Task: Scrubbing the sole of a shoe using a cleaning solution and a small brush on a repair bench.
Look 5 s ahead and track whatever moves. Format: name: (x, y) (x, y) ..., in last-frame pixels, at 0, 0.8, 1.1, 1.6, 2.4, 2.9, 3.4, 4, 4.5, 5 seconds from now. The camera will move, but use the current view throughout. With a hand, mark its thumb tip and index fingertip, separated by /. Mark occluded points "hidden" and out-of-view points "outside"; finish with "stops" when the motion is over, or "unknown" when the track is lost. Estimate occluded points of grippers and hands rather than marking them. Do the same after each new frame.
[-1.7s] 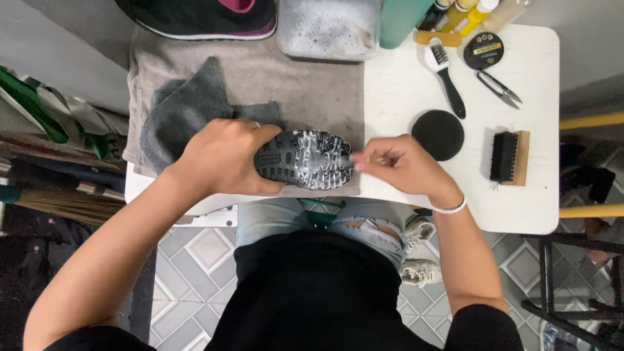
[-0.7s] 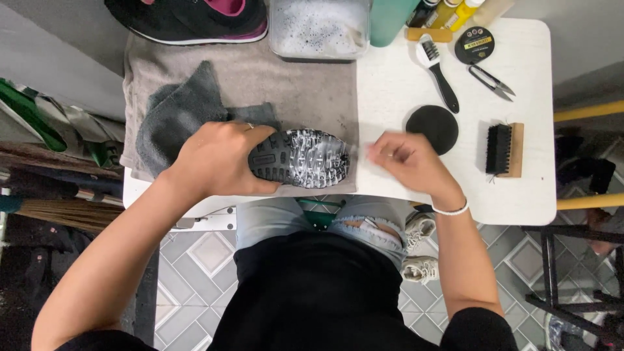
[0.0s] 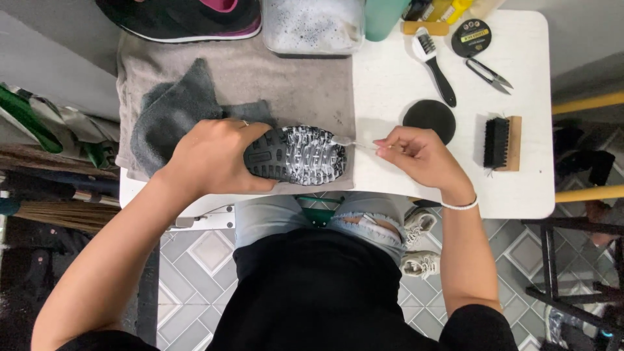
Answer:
small clear toothbrush: (371, 145) (359, 159) (351, 164) (336, 155) (340, 153) (352, 160) (369, 159) (362, 156) (342, 153) (347, 152)
right hand: (380, 153)/(379, 154) (363, 164)/(363, 168) (353, 170)/(354, 173) (335, 167)/(338, 171) (340, 163)/(342, 170) (356, 169)/(355, 172) (369, 167)/(367, 170) (371, 165)/(371, 166) (346, 162)/(347, 160) (351, 158)/(352, 158)

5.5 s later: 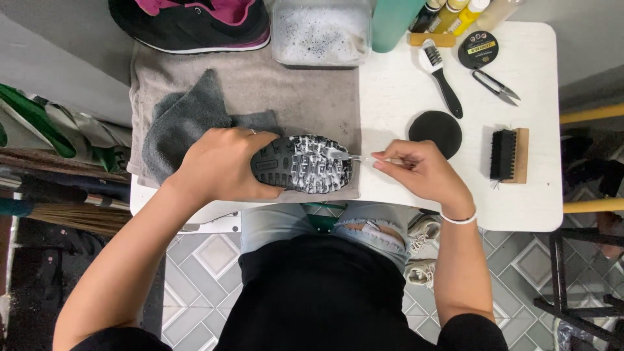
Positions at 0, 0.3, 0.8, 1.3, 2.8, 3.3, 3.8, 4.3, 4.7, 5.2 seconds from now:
small clear toothbrush: (369, 158) (368, 155) (346, 145) (367, 155) (367, 151) (342, 144) (370, 158) (347, 144) (383, 160) (353, 144)
right hand: (375, 166)/(376, 167) (376, 162)/(373, 162) (353, 153)/(350, 155) (376, 162)/(375, 163) (375, 158)/(372, 159) (349, 153)/(346, 154) (379, 167)/(376, 168) (353, 151)/(351, 154) (389, 166)/(389, 168) (361, 153)/(358, 154)

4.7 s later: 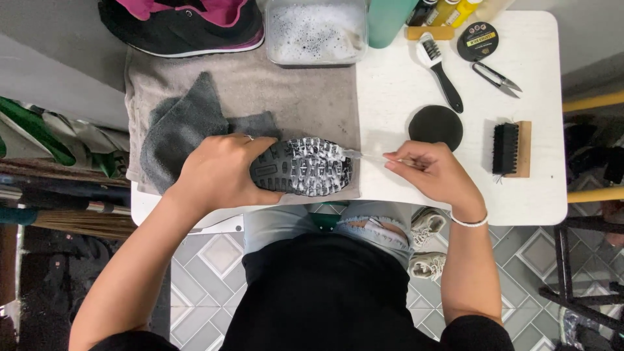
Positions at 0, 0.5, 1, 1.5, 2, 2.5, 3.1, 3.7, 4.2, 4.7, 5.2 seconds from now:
small clear toothbrush: (383, 159) (352, 145) (358, 151) (373, 156) (370, 152) (335, 155) (340, 148) (336, 173) (343, 182) (352, 177) (356, 168)
right hand: (389, 165)/(389, 168) (360, 154)/(357, 155) (364, 157)/(364, 160) (381, 162)/(380, 166) (377, 159)/(376, 161) (342, 163)/(339, 165) (344, 159)/(343, 164) (345, 180)/(343, 182) (348, 192)/(349, 199) (359, 184)/(359, 190) (363, 177)/(363, 177)

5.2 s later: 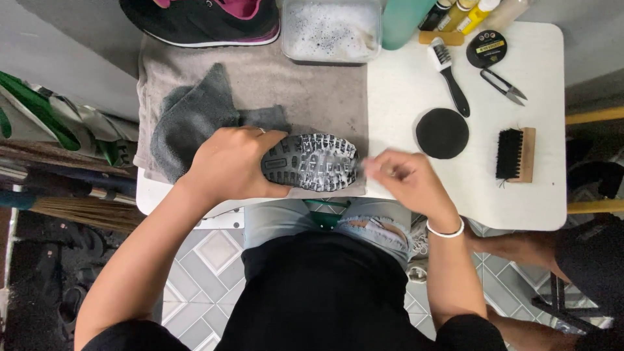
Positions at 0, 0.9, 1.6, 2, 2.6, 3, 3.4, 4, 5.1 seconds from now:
black sneaker with soapy treaded sole: (290, 162) (288, 162) (285, 164) (286, 163) (298, 150) (302, 152) stops
small clear toothbrush: (363, 166) (371, 166) (365, 177) (368, 178) (358, 172) (368, 161) (370, 140) (368, 137) (368, 124)
left hand: (288, 191)/(278, 138) (291, 192)/(275, 138) (287, 195)/(278, 142) (288, 196)/(276, 142) (314, 178)/(272, 140) (319, 179)/(277, 149) stops
right hand: (369, 174)/(369, 175) (377, 172)/(375, 170) (372, 187)/(373, 186) (372, 189)/(372, 187) (363, 186)/(364, 186) (372, 174)/(371, 175) (380, 156)/(377, 156) (374, 151)/(370, 153) (376, 135)/(372, 135)

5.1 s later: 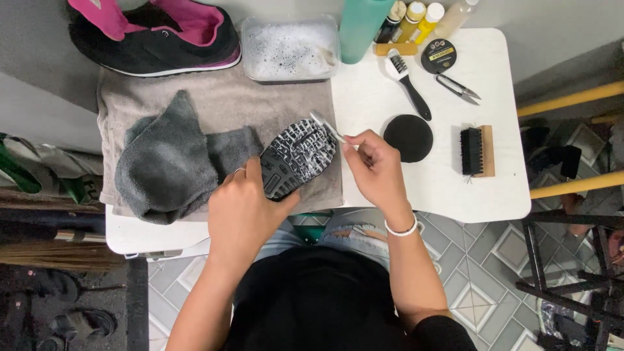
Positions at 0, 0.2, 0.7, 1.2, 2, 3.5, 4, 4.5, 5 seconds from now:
small clear toothbrush: (338, 137) (331, 135) (361, 105) (353, 106) (357, 135) (343, 149) (337, 155) (333, 91) (327, 94)
right hand: (347, 146)/(344, 147) (341, 146)/(337, 149) (373, 121)/(371, 117) (362, 121)/(360, 116) (367, 144)/(364, 142) (351, 161)/(347, 163) (341, 166)/(336, 169) (340, 107)/(341, 103) (338, 106)/(336, 105)

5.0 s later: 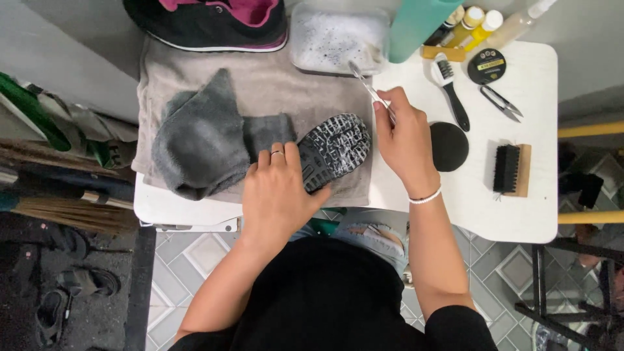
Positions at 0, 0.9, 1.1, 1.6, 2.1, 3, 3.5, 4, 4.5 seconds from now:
black sneaker with soapy treaded sole: (315, 162) (314, 162) (314, 161) (314, 161) (315, 161) (298, 147) (302, 149) (308, 154) (312, 153)
small clear toothbrush: (372, 91) (370, 164) (361, 185) (365, 190) (380, 179) (360, 156) (392, 138) (390, 146) (371, 151)
left hand: (331, 187)/(289, 159) (332, 190)/(290, 165) (331, 190)/(290, 165) (334, 189)/(291, 169) (330, 188)/(290, 168) (317, 161)/(273, 143) (320, 169)/(274, 150) (322, 177)/(278, 154) (328, 179)/(283, 158)
right hand: (381, 105)/(379, 103) (376, 179)/(372, 183) (369, 197)/(366, 202) (371, 200)/(369, 204) (386, 191)/(382, 195) (366, 175)/(360, 177) (402, 151)/(397, 151) (400, 159)/(395, 161) (377, 167)/(373, 169)

